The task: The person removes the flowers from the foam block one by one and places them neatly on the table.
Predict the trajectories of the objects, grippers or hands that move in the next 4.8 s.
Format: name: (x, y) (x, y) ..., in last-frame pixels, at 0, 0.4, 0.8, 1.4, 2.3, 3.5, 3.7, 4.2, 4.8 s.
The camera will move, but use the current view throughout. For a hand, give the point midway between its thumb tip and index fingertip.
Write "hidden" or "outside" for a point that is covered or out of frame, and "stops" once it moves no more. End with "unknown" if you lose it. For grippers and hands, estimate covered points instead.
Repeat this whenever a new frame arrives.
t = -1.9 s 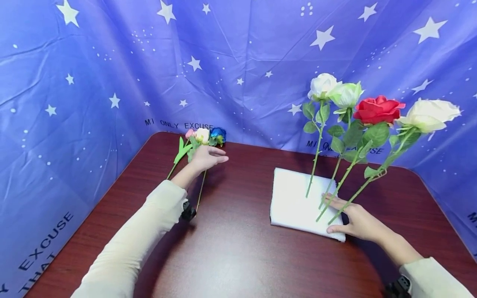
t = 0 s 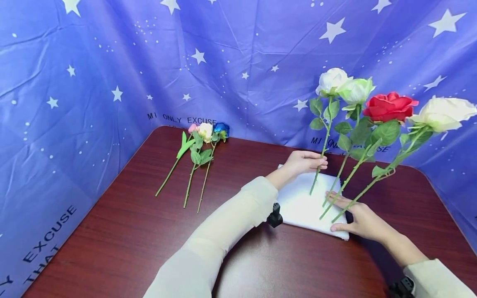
small white rose: (329, 124) (325, 123) (316, 124) (315, 124) (301, 123) (264, 117) (251, 119) (236, 125) (231, 136)
left hand: (330, 159) (328, 160) (322, 161) (322, 162) (317, 148) (270, 149) (260, 149) (244, 153) (234, 160)

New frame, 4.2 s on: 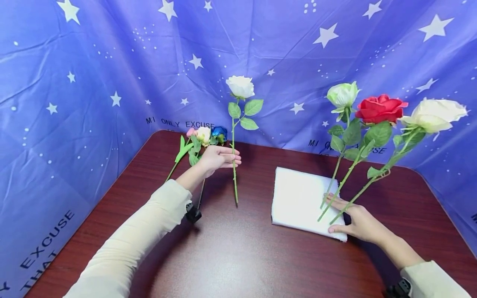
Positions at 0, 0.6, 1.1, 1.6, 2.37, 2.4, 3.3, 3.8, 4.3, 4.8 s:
small white rose: (233, 128) (228, 140) (226, 153) (221, 162) stops
left hand: (241, 156) (232, 163) (228, 174) (223, 179) (214, 181) (213, 181) (214, 177) (214, 175) (223, 165) (261, 159)

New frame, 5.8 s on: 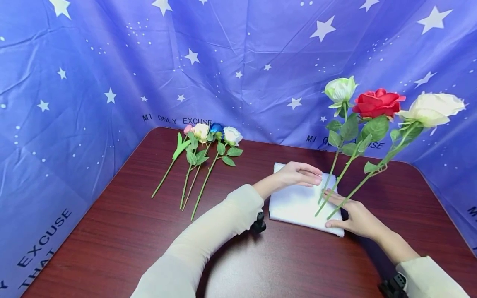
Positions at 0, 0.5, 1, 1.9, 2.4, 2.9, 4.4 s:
red rose: (359, 145) (359, 145) (352, 145) (342, 146) (335, 145) (320, 144) (275, 136)
left hand: (325, 178) (344, 185) (343, 183) (338, 183) (334, 180) (328, 175) (279, 163)

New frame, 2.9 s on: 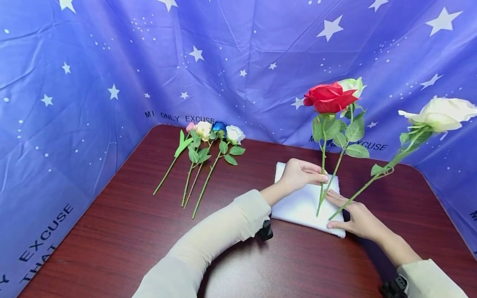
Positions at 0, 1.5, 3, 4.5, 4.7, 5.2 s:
red rose: (324, 144) (279, 135) (235, 162) stops
left hand: (332, 176) (282, 162) (235, 178) (272, 164) (294, 164) (333, 166)

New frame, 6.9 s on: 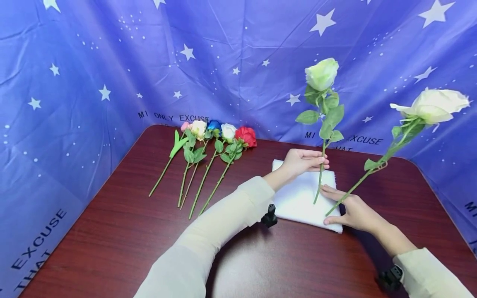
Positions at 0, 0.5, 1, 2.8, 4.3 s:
pale green rose: (326, 127) (309, 130) (285, 139) (244, 167) (246, 169)
left hand: (330, 157) (311, 158) (283, 165) (239, 179) (351, 171)

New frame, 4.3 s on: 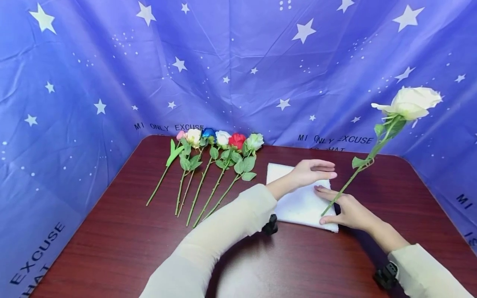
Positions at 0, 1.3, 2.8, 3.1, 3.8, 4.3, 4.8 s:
large cream rose: (377, 144) (357, 145) (322, 143) (316, 144) (316, 143) (310, 142) (298, 134)
left hand: (340, 170) (341, 185) (328, 179) (325, 177) (325, 176) (322, 173) (309, 161)

